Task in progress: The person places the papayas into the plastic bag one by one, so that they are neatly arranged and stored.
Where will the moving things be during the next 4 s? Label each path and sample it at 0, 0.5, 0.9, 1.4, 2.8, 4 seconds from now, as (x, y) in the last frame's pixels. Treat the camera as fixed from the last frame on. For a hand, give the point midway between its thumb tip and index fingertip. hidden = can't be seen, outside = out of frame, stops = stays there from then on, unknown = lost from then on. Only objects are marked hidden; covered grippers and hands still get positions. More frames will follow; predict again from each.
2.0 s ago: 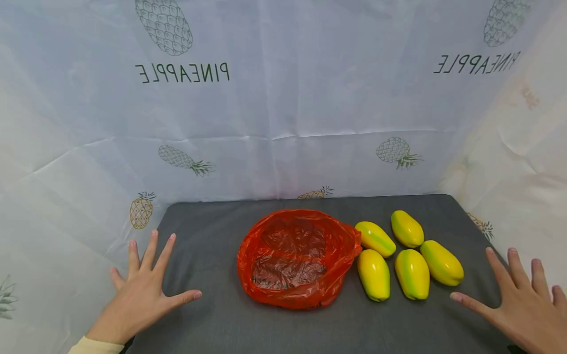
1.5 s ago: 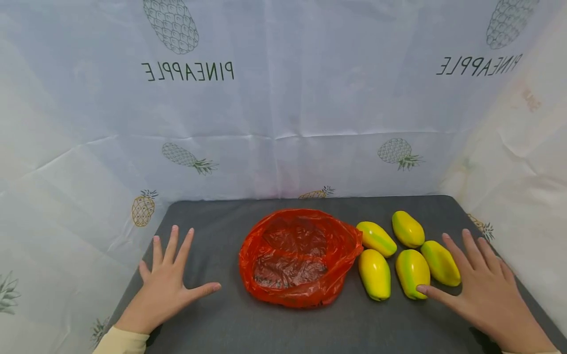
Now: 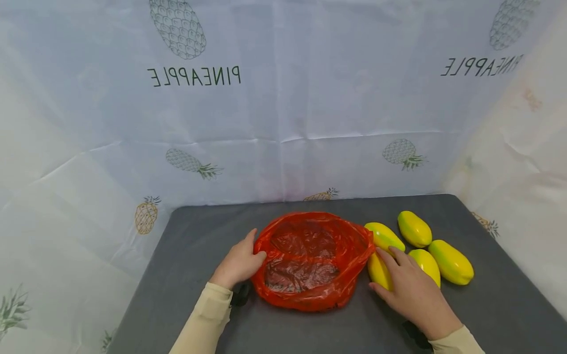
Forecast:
yellow papaya: (380, 272) (378, 272) (379, 271) (395, 263) (315, 238) (276, 263)
right hand: (375, 272) (373, 272) (375, 273) (390, 262) (309, 239) (269, 265)

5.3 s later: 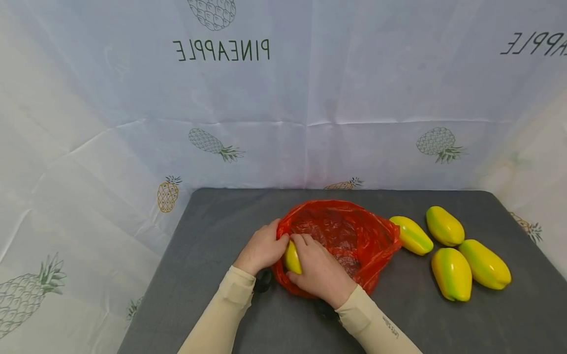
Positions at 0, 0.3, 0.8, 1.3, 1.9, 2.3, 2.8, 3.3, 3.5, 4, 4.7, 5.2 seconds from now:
yellow papaya: (452, 274) (452, 274) (452, 274) (452, 274) (452, 274) (452, 274) (452, 274) (451, 266) (450, 265) (448, 266) (448, 255) (430, 233)
right hand: (287, 259) (287, 260) (288, 261) (288, 255) (326, 241) (392, 240) (444, 260) (444, 262) (444, 263) (444, 266) (442, 255) (420, 233)

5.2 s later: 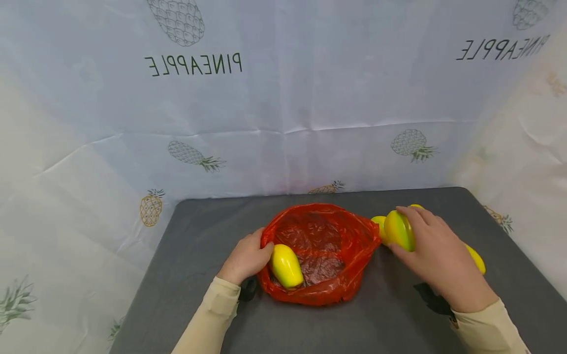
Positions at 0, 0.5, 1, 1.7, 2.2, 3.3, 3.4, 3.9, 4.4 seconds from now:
yellow papaya: (400, 231) (360, 221) (322, 222) (300, 227) (293, 229) (286, 225) (286, 225) (284, 224) (288, 228)
right hand: (395, 231) (357, 220) (321, 220) (298, 224) (292, 224) (287, 220) (286, 220) (284, 222) (292, 220)

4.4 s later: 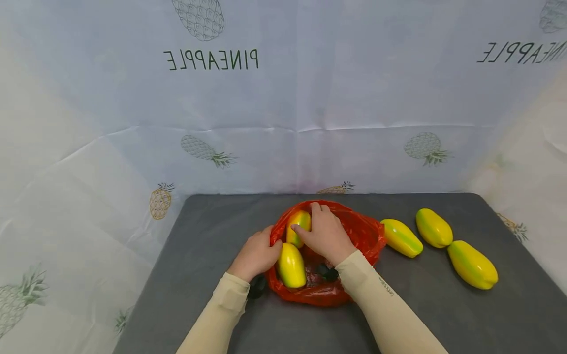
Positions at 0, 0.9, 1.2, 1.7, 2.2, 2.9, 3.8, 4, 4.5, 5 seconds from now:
yellow papaya: (473, 265) (473, 265) (473, 265) (473, 265) (468, 258) (480, 254) (468, 237) (462, 236) (453, 234) (427, 222)
right hand: (302, 219) (406, 216) (435, 220) (468, 243) (467, 251) (483, 246) (469, 229) (461, 227) (450, 225) (419, 217)

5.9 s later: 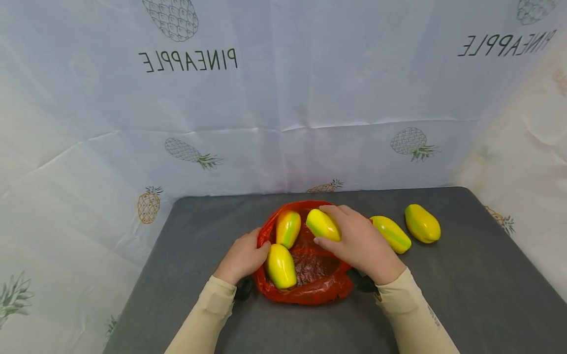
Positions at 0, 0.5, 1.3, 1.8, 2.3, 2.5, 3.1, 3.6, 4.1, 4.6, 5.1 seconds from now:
yellow papaya: (325, 227) (315, 245) (311, 253) (314, 269) (315, 276) (316, 277) (317, 278) (318, 273) (323, 269) stops
right hand: (318, 226) (308, 247) (306, 258) (310, 275) (310, 283) (310, 283) (312, 284) (313, 280) (356, 220) (382, 218) (378, 224)

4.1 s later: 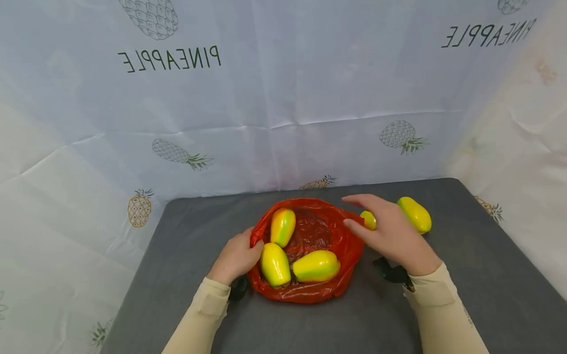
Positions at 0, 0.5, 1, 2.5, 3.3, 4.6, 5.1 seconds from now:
yellow papaya: (370, 221) (370, 221) (377, 224) (374, 222) (375, 221) (381, 214) (359, 199)
right hand: (345, 215) (373, 213) (369, 219) (368, 220) (368, 219) (376, 209) (356, 197)

